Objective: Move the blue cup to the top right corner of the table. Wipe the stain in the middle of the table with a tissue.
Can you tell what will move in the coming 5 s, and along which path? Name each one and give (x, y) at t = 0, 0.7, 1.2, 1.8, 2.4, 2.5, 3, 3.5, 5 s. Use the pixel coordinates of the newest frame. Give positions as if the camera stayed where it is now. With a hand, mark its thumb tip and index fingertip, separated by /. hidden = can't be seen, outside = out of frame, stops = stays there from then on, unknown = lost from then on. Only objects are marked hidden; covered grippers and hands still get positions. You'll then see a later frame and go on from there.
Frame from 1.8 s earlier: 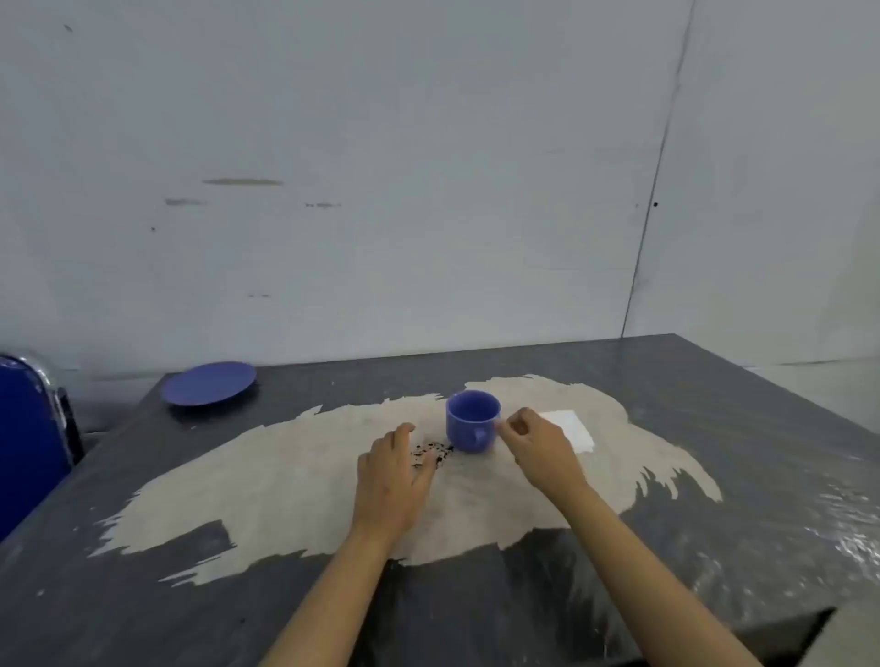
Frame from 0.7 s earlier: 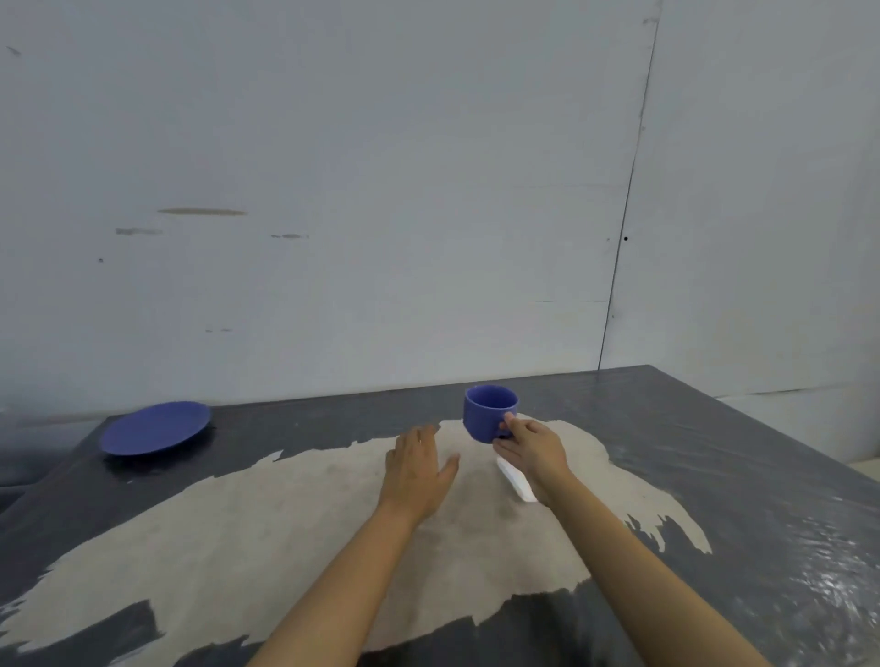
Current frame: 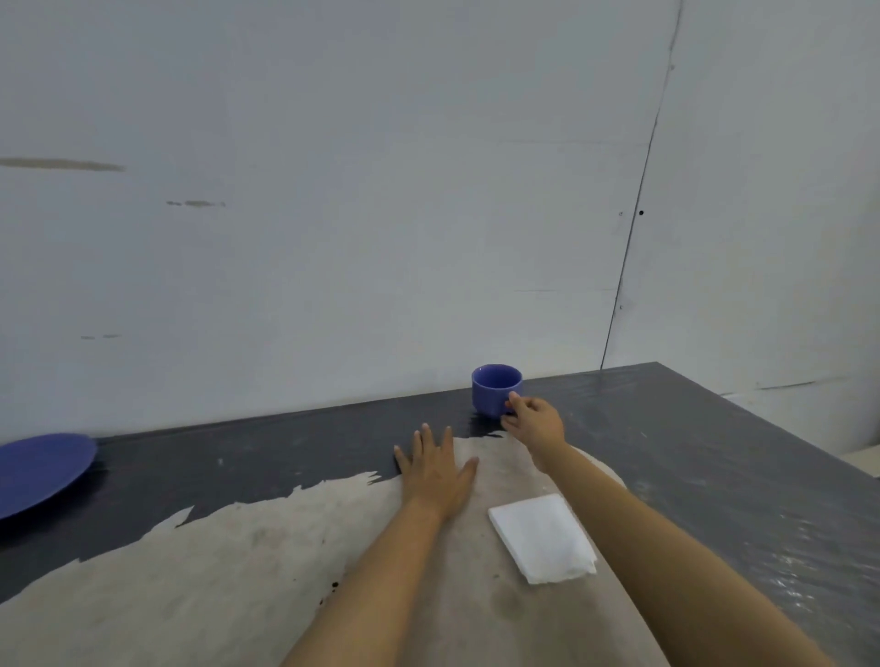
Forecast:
white tissue: (543, 538) (543, 538) (532, 542) (412, 573) (393, 568) (383, 569) (340, 597) (341, 643) (342, 617)
left hand: (474, 454)/(446, 425) (483, 473)/(475, 482) (492, 518)/(483, 514) (317, 543)/(316, 551) (254, 605)/(251, 570) (254, 604)/(252, 568) (239, 599)/(249, 569) (239, 606)/(248, 568) (242, 608)/(251, 570)
right hand: (511, 400)/(509, 408) (524, 451)/(528, 457) (517, 495)/(529, 489) (398, 525)/(403, 511) (387, 572)/(382, 530) (371, 569)/(369, 535) (331, 591)/(323, 554) (327, 656)/(318, 605) (328, 636)/(321, 595)

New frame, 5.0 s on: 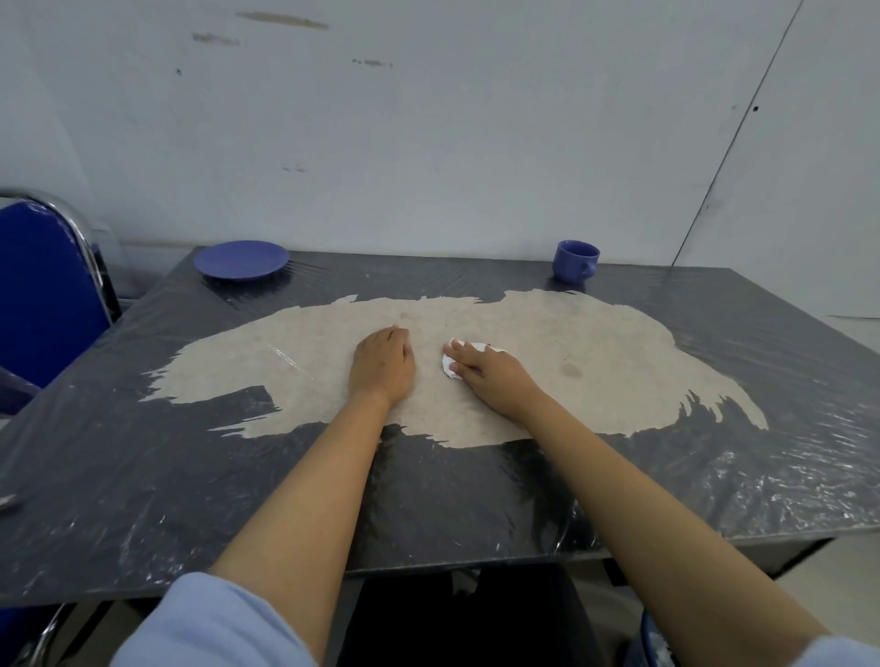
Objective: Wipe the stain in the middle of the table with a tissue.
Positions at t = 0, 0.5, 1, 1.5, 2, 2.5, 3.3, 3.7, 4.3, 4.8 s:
white tissue: (463, 359) (484, 364) (468, 355) (472, 340) (486, 352) (499, 354) (472, 365) (502, 369) (488, 375) (455, 371)
left hand: (405, 340)/(404, 328) (442, 327)/(450, 321) (488, 367)/(467, 341) (475, 349)/(476, 326) (489, 363)/(497, 341) (502, 364)/(512, 347) (477, 376)/(481, 349) (509, 380)/(513, 355) (444, 343)/(459, 343) (403, 349)/(419, 352)
right hand: (457, 363)/(448, 349) (518, 317)/(499, 317) (540, 333)/(528, 330) (546, 328)/(529, 341) (541, 342)/(550, 329) (546, 331)/(550, 329) (547, 350)/(547, 335) (550, 348)/(537, 341) (489, 373)/(484, 353) (457, 373)/(445, 361)

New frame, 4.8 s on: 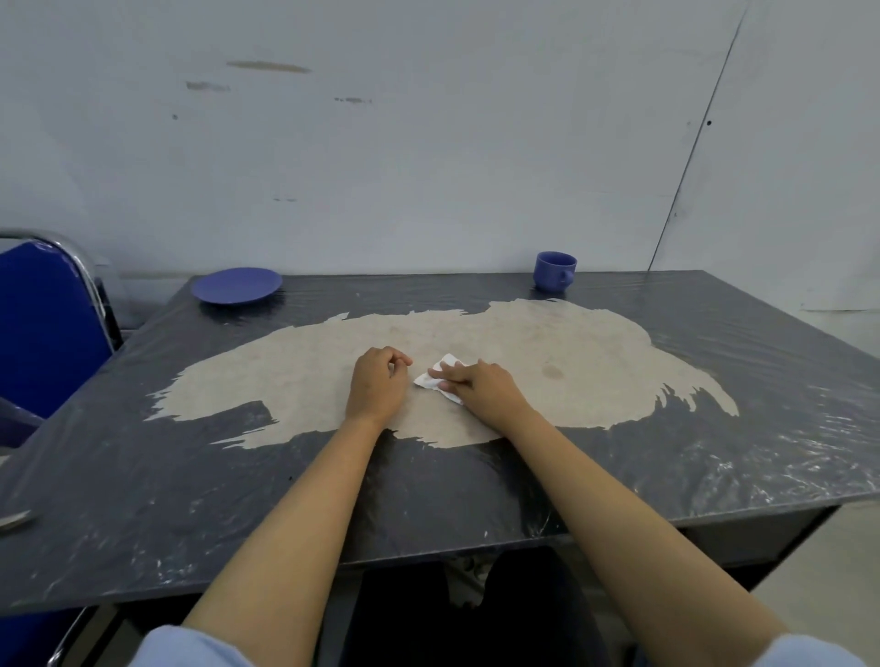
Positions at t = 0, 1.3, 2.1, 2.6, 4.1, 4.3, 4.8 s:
white tissue: (443, 378) (473, 388) (479, 396) (483, 404) (522, 397) (516, 416) (459, 412)
left hand: (393, 360)/(408, 362) (398, 362)/(407, 368) (476, 397)/(468, 392) (475, 403)/(471, 395) (428, 361)/(435, 383) (428, 359)/(435, 382) (433, 362)/(431, 369)
right hand: (445, 380)/(433, 369) (481, 382)/(464, 383) (503, 388)/(485, 383) (496, 394)/(487, 393) (516, 398)/(518, 390) (510, 408)/(510, 407) (457, 410)/(454, 405)

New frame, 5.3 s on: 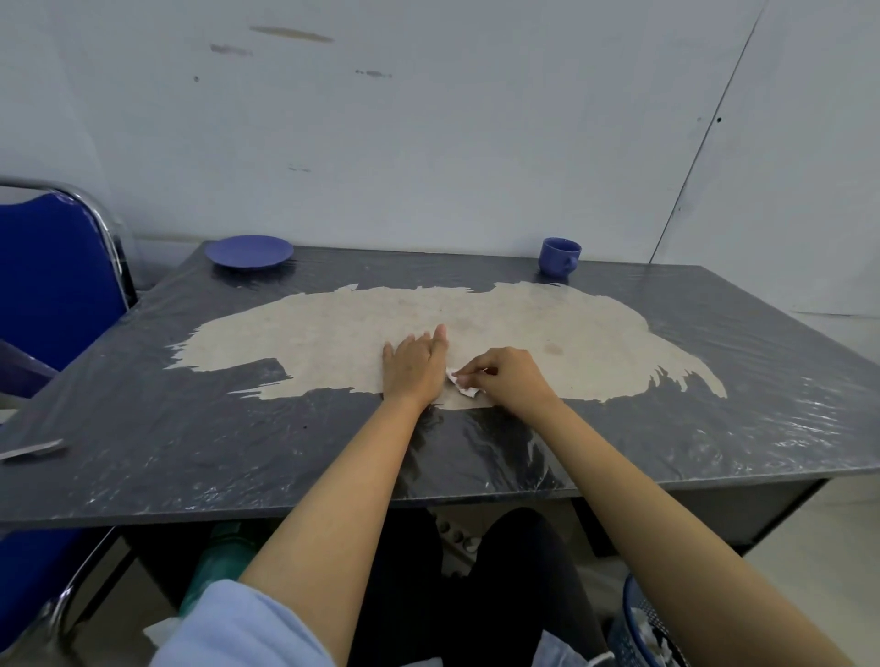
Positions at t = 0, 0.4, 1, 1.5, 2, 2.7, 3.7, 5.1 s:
white tissue: (463, 385) (457, 397) (508, 366) (492, 385) (467, 360) (625, 368) (557, 385) (553, 400)
left hand: (438, 328)/(438, 343) (434, 326)/(444, 346) (432, 327)/(443, 349) (433, 326)/(444, 348) (432, 324)/(446, 346) (572, 326)/(586, 337) (473, 330)/(485, 340) (476, 332)/(489, 344)
right hand: (460, 377)/(457, 376) (448, 392)/(457, 388) (499, 367)/(505, 364) (481, 380)/(488, 379) (454, 357)/(460, 353) (619, 357)/(604, 360) (543, 370)/(554, 376) (564, 399)/(543, 397)

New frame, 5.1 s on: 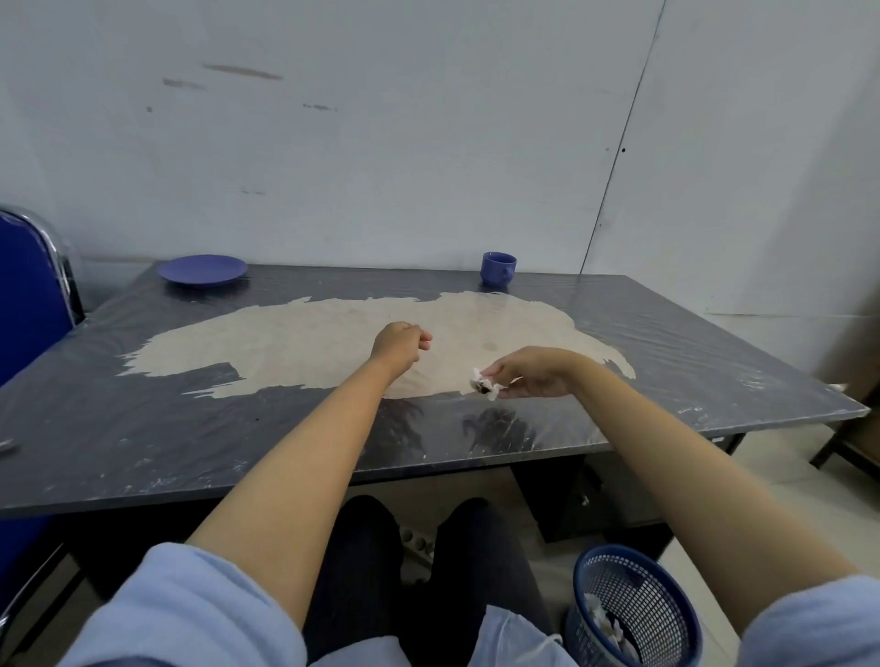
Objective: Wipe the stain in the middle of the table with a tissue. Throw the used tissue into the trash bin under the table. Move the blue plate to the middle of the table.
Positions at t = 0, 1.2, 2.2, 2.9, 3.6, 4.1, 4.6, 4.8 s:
white tissue: (485, 385) (735, 515) (639, 611) hidden hidden hidden hidden hidden
left hand: (416, 329)/(430, 341) (691, 506)/(704, 533) (609, 593)/(603, 614) (628, 565)/(628, 584) (752, 429)/(762, 446) (511, 285)/(520, 299) (253, 299)/(265, 305) (213, 303)/(222, 306)
right hand: (494, 384)/(476, 383) (744, 518)/(721, 504) (642, 605)/(637, 612) (661, 577)/(653, 583) (803, 418)/(787, 408) (561, 292)/(549, 289) (340, 322)/(331, 318) (291, 322)/(285, 314)

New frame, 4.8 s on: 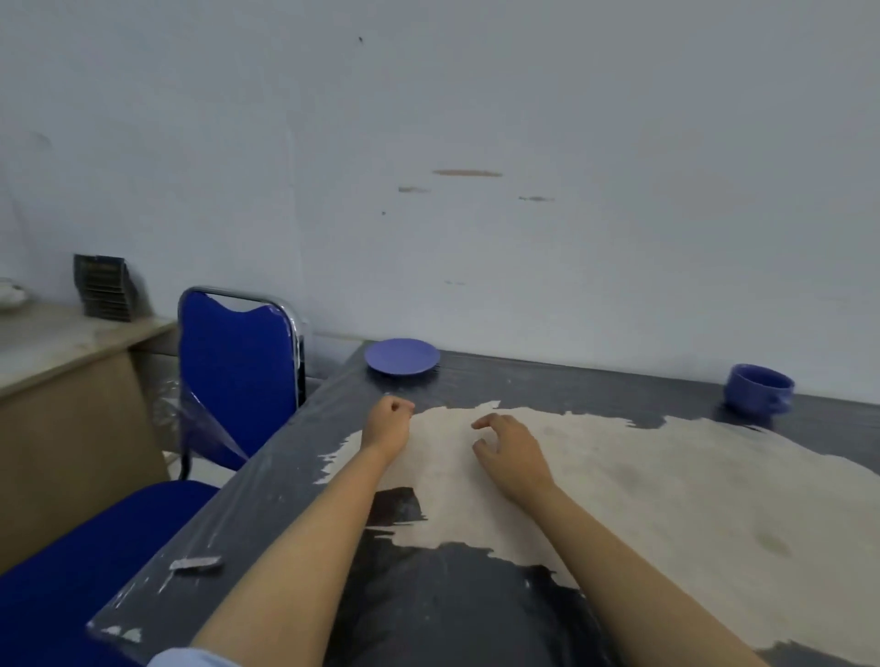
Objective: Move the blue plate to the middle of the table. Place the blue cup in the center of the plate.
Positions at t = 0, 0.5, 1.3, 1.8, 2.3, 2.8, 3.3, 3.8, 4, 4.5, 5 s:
blue cup: (758, 392) (758, 392) (758, 392) (758, 392) (758, 392) (758, 392) (758, 392) (758, 392) (758, 392) (757, 396) (791, 387)
blue plate: (401, 356) (401, 356) (423, 360) (556, 406) (637, 467) (640, 477) stops
left hand: (405, 404)/(413, 408) (396, 368)/(378, 374) (414, 379)/(402, 369) (536, 422)/(520, 404) (618, 487)/(595, 462) (623, 497)/(578, 475) (695, 422)/(661, 409) (799, 468)/(750, 431) (804, 477)/(751, 437) (801, 477)/(750, 437) (768, 438)/(747, 426)
right hand: (479, 442)/(474, 428) (444, 415)/(447, 394) (474, 398)/(472, 382) (617, 410)/(597, 422) (700, 484)/(690, 492) (703, 483)/(699, 500) (811, 459)/(798, 462) (826, 442)/(819, 444) (791, 407)/(787, 417) (783, 402)/(772, 412) (841, 396)/(823, 406)

